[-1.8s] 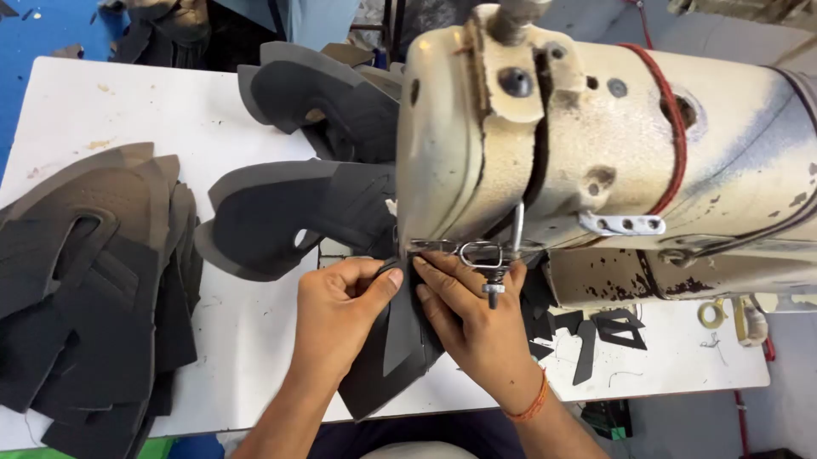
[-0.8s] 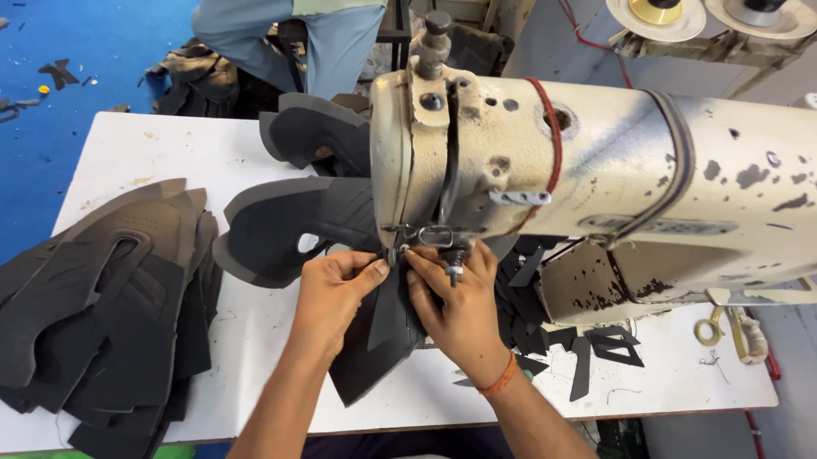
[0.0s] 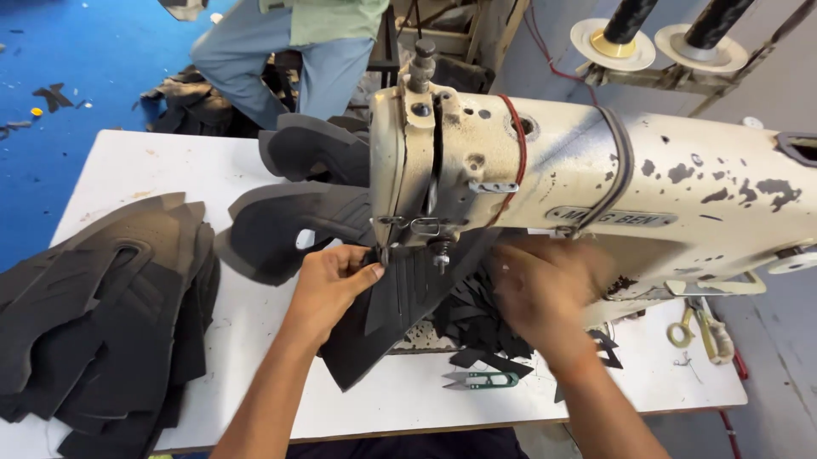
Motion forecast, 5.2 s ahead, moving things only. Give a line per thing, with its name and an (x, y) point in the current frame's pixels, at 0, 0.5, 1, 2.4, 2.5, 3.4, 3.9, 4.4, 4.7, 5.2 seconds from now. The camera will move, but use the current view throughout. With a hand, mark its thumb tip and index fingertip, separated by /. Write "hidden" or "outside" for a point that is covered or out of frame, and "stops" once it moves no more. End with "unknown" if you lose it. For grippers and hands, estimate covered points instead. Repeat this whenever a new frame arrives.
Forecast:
black shoe upper with grey edge: (294, 224) (285, 236) (306, 178) (311, 143) stops
black shoe upper with grey edge: (389, 303) (391, 299) (381, 263) (365, 306) (365, 312) (364, 309) (364, 312) (362, 307) (379, 294) (381, 291)
left hand: (379, 266)/(379, 258) (382, 262)/(381, 250) (373, 223)/(370, 219) (376, 259)/(383, 253) (374, 265)/(380, 255) (375, 260)/(376, 254) (373, 261)/(374, 255) (374, 256)/(376, 249) (374, 263)/(371, 262) (376, 261)/(373, 259)
right hand: (505, 268)/(503, 251) (383, 231)/(349, 186) (430, 207)/(426, 176) (391, 291)/(396, 258) (391, 293)/(395, 259) (395, 292)/(398, 263) (393, 290)/(392, 261) (394, 284)/(394, 255) (421, 301)/(427, 272) (395, 292)/(402, 258)

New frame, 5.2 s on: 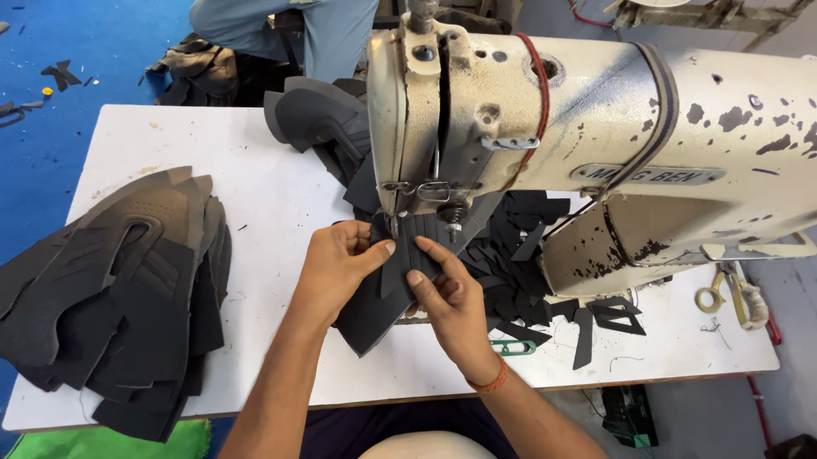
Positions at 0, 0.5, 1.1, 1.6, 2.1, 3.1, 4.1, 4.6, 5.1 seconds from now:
black shoe upper with grey edge: (396, 275) (389, 270) (381, 261) (374, 256) (375, 226) (373, 217) (381, 240) (378, 289) (377, 290)
left hand: (390, 244)/(387, 242) (388, 244)/(388, 232) (384, 245)/(384, 220) (384, 233)/(381, 215) (381, 236)/(367, 222) (382, 219)/(367, 213) (379, 189)/(376, 154) (387, 247)/(370, 252) (385, 240)/(382, 244)
right hand: (410, 277)/(417, 241) (402, 274)/(416, 235) (410, 249)/(411, 232) (408, 235)/(410, 234) (406, 283)/(420, 242) (406, 269)/(421, 228) (427, 256)/(419, 231) (417, 276)/(410, 246) (416, 270)/(411, 240)

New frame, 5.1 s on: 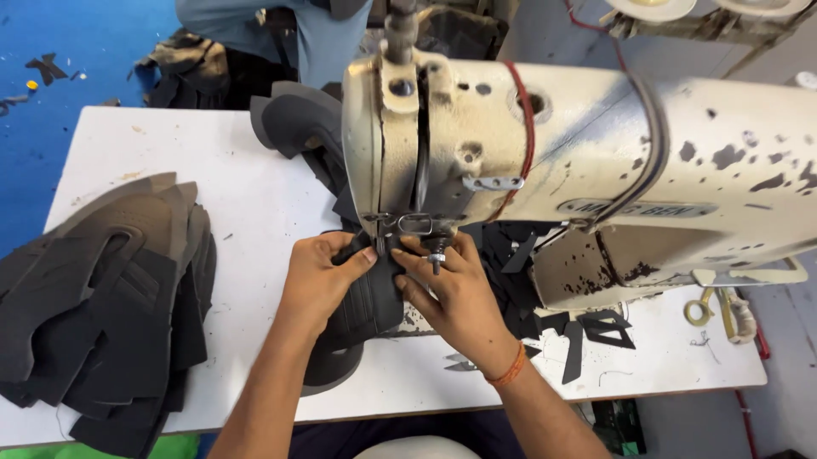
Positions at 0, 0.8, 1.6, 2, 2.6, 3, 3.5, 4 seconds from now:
black shoe upper with grey edge: (363, 303) (355, 278) (312, 276) (301, 265) (326, 202) (308, 195) (306, 195) (299, 208)
cream sewing machine reverse lever: (748, 275) (748, 275) (748, 275) (748, 275) (748, 275) (748, 275) (737, 291) (746, 269)
left hand: (372, 251)/(369, 255) (368, 242)/(359, 235) (377, 211)/(382, 195) (391, 298)/(391, 299) (369, 228)/(378, 238) (368, 228)/(374, 237) (371, 228)/(383, 226) (362, 241)/(365, 253)
right hand: (402, 284)/(397, 253) (404, 287)/(399, 275) (398, 267)/(398, 254) (397, 276)/(396, 253) (419, 278)/(410, 249) (427, 268)/(400, 243) (650, 280)/(691, 282) (627, 270)/(645, 282)

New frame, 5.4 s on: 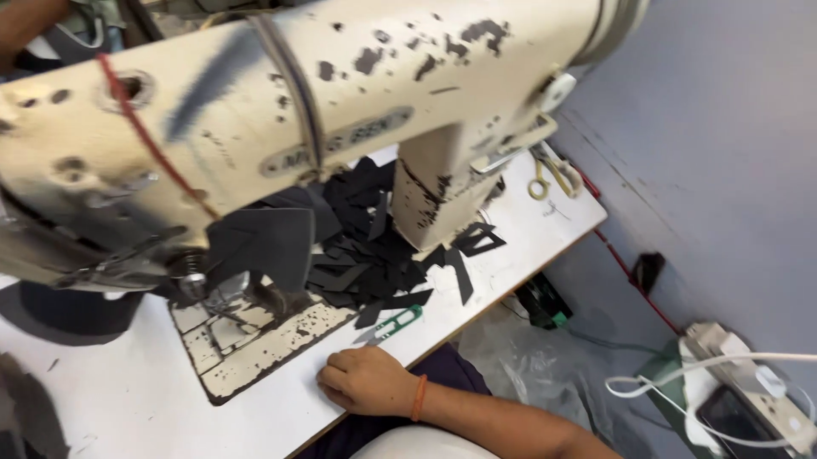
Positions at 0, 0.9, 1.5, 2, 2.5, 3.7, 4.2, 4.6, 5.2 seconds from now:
black shoe upper with grey edge: outside outside (266, 368) (291, 385) (370, 369) (257, 348) (177, 416) (281, 366) (363, 352)
small black trim strip: hidden hidden hidden hidden hidden hidden (306, 390) outside outside
right hand: (323, 390)/(328, 381) outside/(206, 406) (335, 393)/(321, 383) (323, 273)/(322, 253) (327, 250)/(312, 231) (316, 415)/(318, 406) (317, 395)/(309, 385) outside/(246, 456) outside/(299, 448)

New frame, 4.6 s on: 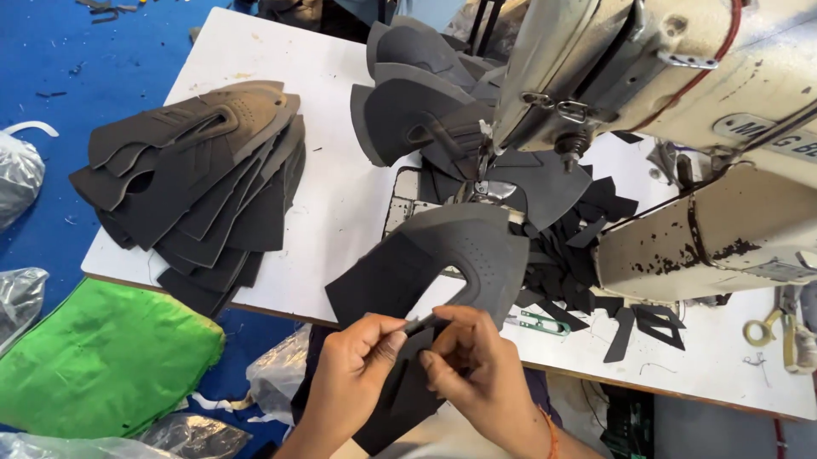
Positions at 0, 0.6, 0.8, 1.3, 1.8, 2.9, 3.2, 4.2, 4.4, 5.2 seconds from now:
black shoe upper with grey edge: (414, 117) (414, 117) (414, 117) (414, 117) (414, 117) (414, 117) (414, 117) (414, 117) (414, 117) (406, 56)
black shoe upper with grey edge: (431, 280) (527, 308) (538, 304) (517, 314) (532, 317) (474, 240) (471, 237) (479, 226) (479, 226) (463, 222)
small black trim strip: (416, 334) (477, 344) (488, 339) (495, 355) (511, 341) (466, 229) (465, 228) (458, 225) (460, 225) (455, 211)
left hand: (406, 341)/(408, 332) (470, 365)/(466, 335) (488, 358)/(480, 328) (477, 383)/(478, 354) (510, 361)/(507, 352) (464, 195)/(464, 196) (466, 191)/(465, 193) (468, 191)/(466, 189) (465, 192)/(463, 189) (458, 184)/(453, 181)
right hand: (428, 362)/(437, 314) (496, 372)/(493, 339) (505, 369)/(507, 339) (508, 382)/(521, 366) (527, 368)/(536, 348) (500, 206)/(499, 181) (500, 204)/(500, 180) (756, 255)/(803, 260) (716, 227)/(725, 220) (493, 139)/(493, 106)

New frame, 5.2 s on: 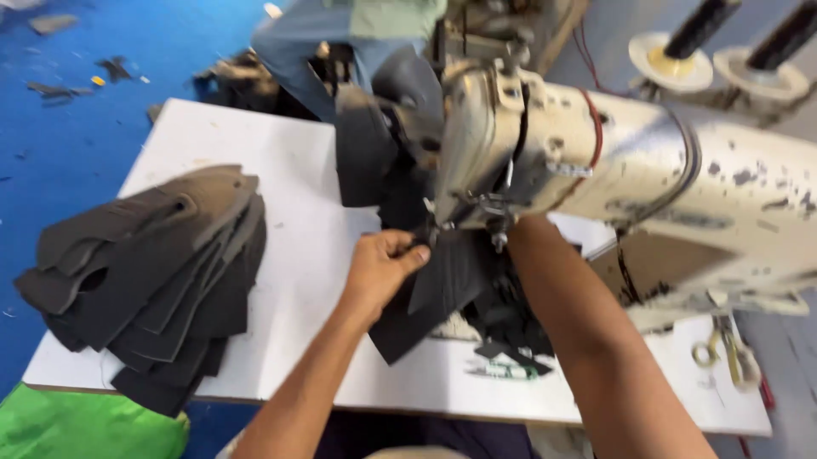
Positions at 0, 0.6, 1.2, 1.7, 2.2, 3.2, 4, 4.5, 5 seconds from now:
black shoe upper with grey edge: (377, 147) (396, 160) stops
black shoe upper with grey edge: (434, 291) (439, 289) (428, 289) (431, 283) (421, 270) (428, 236) (429, 226) (415, 294) (414, 302)
small black trim strip: (426, 278) (435, 278) (436, 272) (434, 266) (437, 257) (446, 257) (444, 254) (423, 249) (419, 247)
left hand: (428, 254)/(423, 250) (432, 255)/(430, 254) (436, 249)/(433, 245) (434, 262)/(419, 261) (433, 245)/(437, 227) (434, 241)/(422, 238) (427, 220)/(395, 189) (430, 258)/(416, 258) (429, 251)/(425, 255)
right hand: (456, 209)/(455, 181) (439, 295)/(453, 271) (440, 286)/(455, 264) (454, 292)/(458, 261) (448, 268)/(454, 251) (456, 285)/(463, 254) (454, 276)/(464, 245) (464, 278)/(471, 255) (458, 273)/(458, 250)

